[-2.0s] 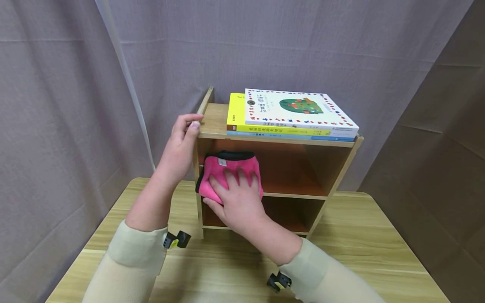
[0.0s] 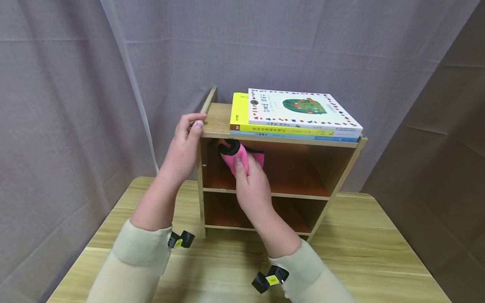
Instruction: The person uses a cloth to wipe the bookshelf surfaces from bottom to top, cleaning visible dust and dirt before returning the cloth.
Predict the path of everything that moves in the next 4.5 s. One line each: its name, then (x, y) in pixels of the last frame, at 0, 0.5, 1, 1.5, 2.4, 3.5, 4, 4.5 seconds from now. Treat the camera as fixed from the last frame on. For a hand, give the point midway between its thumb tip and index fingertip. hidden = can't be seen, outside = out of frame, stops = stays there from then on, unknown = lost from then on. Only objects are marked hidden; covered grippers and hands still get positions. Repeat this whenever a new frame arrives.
pink cloth with black trim: (239, 157) (228, 156) (217, 157) (211, 158) (213, 161) (218, 172) (219, 172) (225, 172)
right hand: (243, 158) (237, 142) (224, 145) (208, 157) (224, 167) (224, 186) (218, 188) (232, 191)

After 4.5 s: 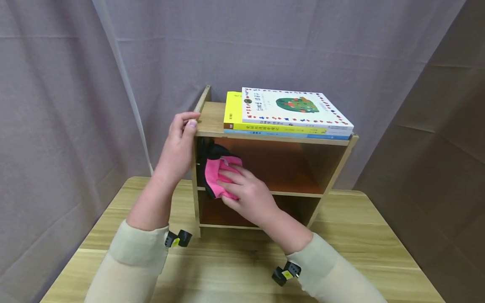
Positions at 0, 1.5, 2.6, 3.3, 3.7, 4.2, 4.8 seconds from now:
pink cloth with black trim: (220, 171) (295, 189) (386, 168) (391, 151) (373, 145) (356, 145) (354, 144)
right hand: (227, 189) (304, 211) (393, 193) (394, 164) (372, 158) (352, 154) (346, 150)

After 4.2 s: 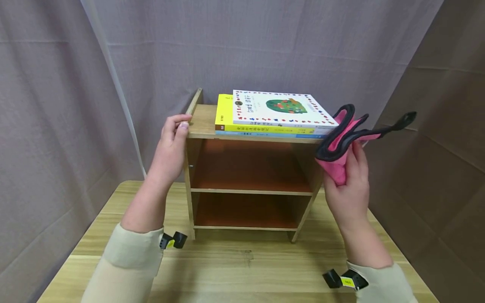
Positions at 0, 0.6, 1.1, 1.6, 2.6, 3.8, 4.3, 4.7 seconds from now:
pink cloth with black trim: (343, 144) (339, 142) (336, 147) (332, 159) (323, 179) (321, 179) (322, 178) (328, 168)
left hand: (198, 121) (198, 120) (198, 120) (198, 121) (200, 119) (202, 188) stops
right hand: (339, 152) (333, 149) (331, 156) (326, 166) (317, 190) (316, 189) (319, 185) (325, 175)

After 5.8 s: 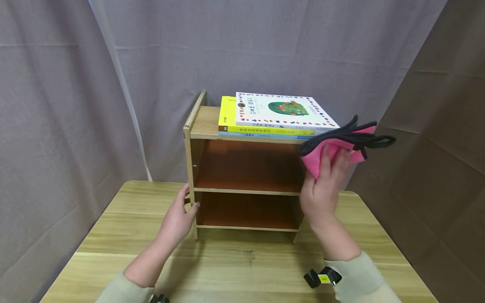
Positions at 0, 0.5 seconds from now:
right hand: (325, 155) (314, 156)

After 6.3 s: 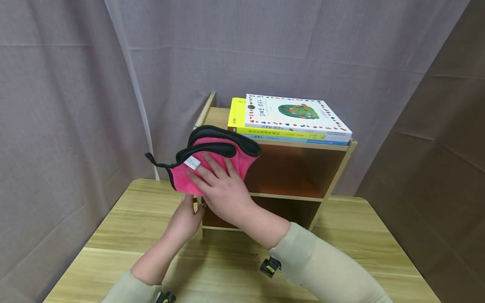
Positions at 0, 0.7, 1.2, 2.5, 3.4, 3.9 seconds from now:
pink cloth with black trim: (212, 161) (211, 173) (209, 174) (211, 174) (205, 155) (207, 109)
right hand: (203, 183) (205, 193) (204, 197) (217, 195) (211, 177) (211, 136)

